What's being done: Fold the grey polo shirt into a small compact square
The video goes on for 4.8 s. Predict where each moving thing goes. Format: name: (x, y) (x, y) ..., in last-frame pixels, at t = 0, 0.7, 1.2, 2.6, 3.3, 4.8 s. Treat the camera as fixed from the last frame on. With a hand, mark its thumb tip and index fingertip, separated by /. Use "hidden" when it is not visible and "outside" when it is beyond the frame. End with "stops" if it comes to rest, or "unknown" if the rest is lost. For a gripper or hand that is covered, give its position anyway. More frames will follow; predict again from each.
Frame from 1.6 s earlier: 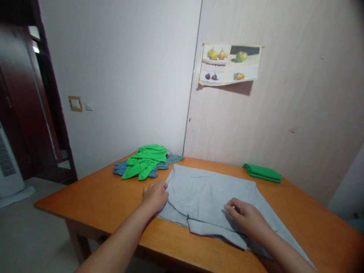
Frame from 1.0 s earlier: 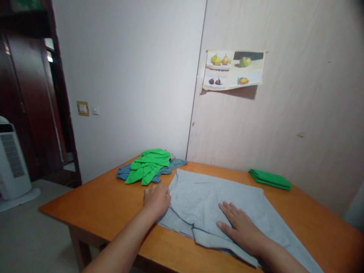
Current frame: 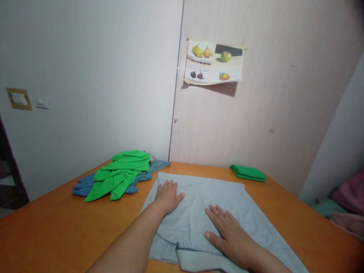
grey polo shirt: (205, 213) (201, 211) (197, 210) (197, 211) (202, 212) (201, 212)
left hand: (184, 194)/(177, 185) (198, 213)/(195, 201) (200, 214)/(196, 201) (200, 213)/(196, 200) (186, 198)/(185, 195) (180, 197)/(181, 194)
right hand: (208, 236)/(206, 212) (204, 181)/(201, 180) (191, 178)/(190, 180) (189, 171)/(186, 172) (225, 184)/(227, 185) (220, 208)/(225, 198)

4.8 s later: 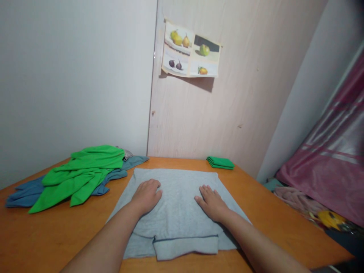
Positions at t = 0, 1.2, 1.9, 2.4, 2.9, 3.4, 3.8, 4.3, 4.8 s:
left hand: (159, 192)/(159, 190) (148, 181)/(144, 182) (145, 175)/(143, 176) unknown
right hand: (197, 197)/(201, 188) (204, 205)/(207, 193) stops

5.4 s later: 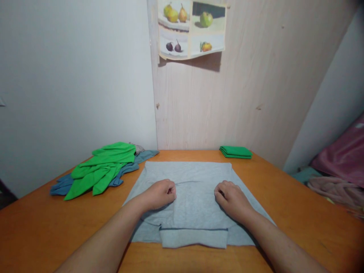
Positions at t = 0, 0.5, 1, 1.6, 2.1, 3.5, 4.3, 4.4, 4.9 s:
left hand: (173, 197)/(173, 198) (175, 199)/(176, 200) (175, 199)/(175, 200) (177, 217)/(177, 210) (176, 215)/(174, 215) (164, 219)/(166, 219) (167, 211)/(168, 210) (170, 205)/(170, 206) (170, 188)/(169, 184)
right hand: (218, 193)/(218, 196) (219, 196)/(219, 198) (216, 203)/(215, 207) (212, 213)/(211, 209) (216, 209)/(217, 214) (223, 218)/(221, 219) (220, 217)/(219, 220) (218, 208)/(216, 212) (224, 192)/(223, 195)

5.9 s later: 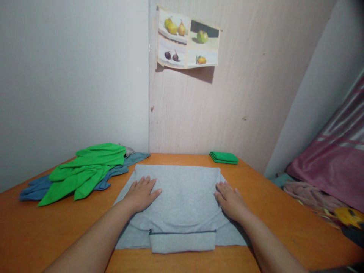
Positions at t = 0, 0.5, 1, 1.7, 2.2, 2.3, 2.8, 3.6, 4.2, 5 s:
left hand: (160, 191)/(155, 181) (161, 191)/(155, 181) (162, 191)/(155, 182) (156, 185)/(148, 184) (159, 191)/(152, 180) (159, 191)/(152, 180) (159, 190)/(152, 180) (130, 229)/(131, 229) (132, 232)/(130, 238) (131, 228)/(141, 227)
right hand: (218, 194)/(217, 186) (219, 195)/(219, 188) (220, 195)/(219, 189) (219, 195)/(220, 189) (215, 194)/(219, 188) (216, 193)/(220, 187) (222, 193)/(222, 188) (243, 239)/(238, 233) (240, 231)/(238, 232) (234, 227)/(225, 219)

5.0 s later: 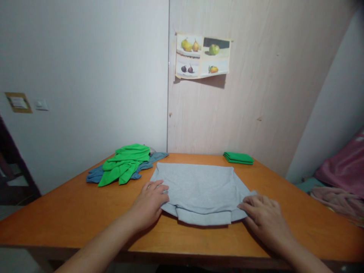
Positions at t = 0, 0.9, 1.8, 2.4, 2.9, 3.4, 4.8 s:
left hand: (161, 206)/(168, 206) (165, 183)/(166, 184) (184, 177)/(180, 180) (179, 173)/(179, 171) (161, 177)/(163, 176) (160, 166)/(158, 165) (151, 167)/(152, 171)
right hand: (246, 216)/(237, 209) (240, 188)/(238, 190) (211, 180)/(219, 184) (212, 176)/(215, 178) (233, 186)/(233, 184) (236, 172)/(237, 170) (237, 179)/(242, 182)

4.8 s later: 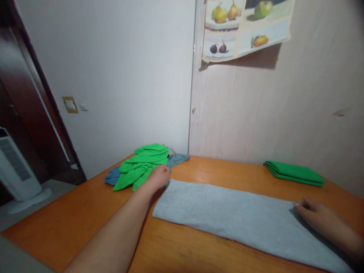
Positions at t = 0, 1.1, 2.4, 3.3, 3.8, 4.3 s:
left hand: (169, 172)/(169, 176) (174, 175)/(172, 176) (220, 209)/(213, 190) unknown
right hand: (293, 206)/(302, 213) (291, 200)/(293, 203) (241, 211)/(241, 193) (265, 204)/(269, 194) (266, 203)/(272, 195) (276, 217)/(277, 204)

